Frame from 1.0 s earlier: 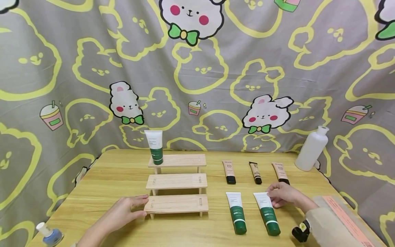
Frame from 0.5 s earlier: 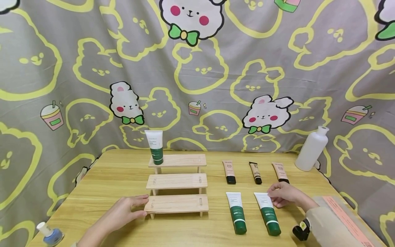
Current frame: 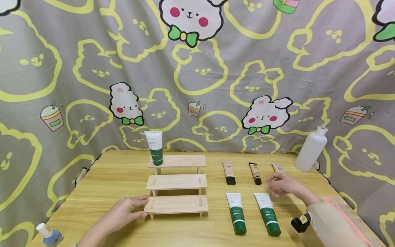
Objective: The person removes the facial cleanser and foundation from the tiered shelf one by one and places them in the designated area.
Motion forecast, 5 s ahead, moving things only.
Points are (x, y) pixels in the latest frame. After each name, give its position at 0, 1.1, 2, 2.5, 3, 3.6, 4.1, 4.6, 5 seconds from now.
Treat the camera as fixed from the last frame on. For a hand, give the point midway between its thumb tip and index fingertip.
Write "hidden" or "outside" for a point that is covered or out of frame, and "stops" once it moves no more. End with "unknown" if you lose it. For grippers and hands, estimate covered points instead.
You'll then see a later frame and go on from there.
white and green facial cleanser tube: (156, 148) (156, 148) (156, 148) (155, 148) (156, 149) (178, 143) (214, 139) (251, 157) (278, 173)
right hand: (269, 185) (210, 153) (166, 136) (158, 136) (159, 137) (184, 131) (223, 129) (262, 146) (286, 161)

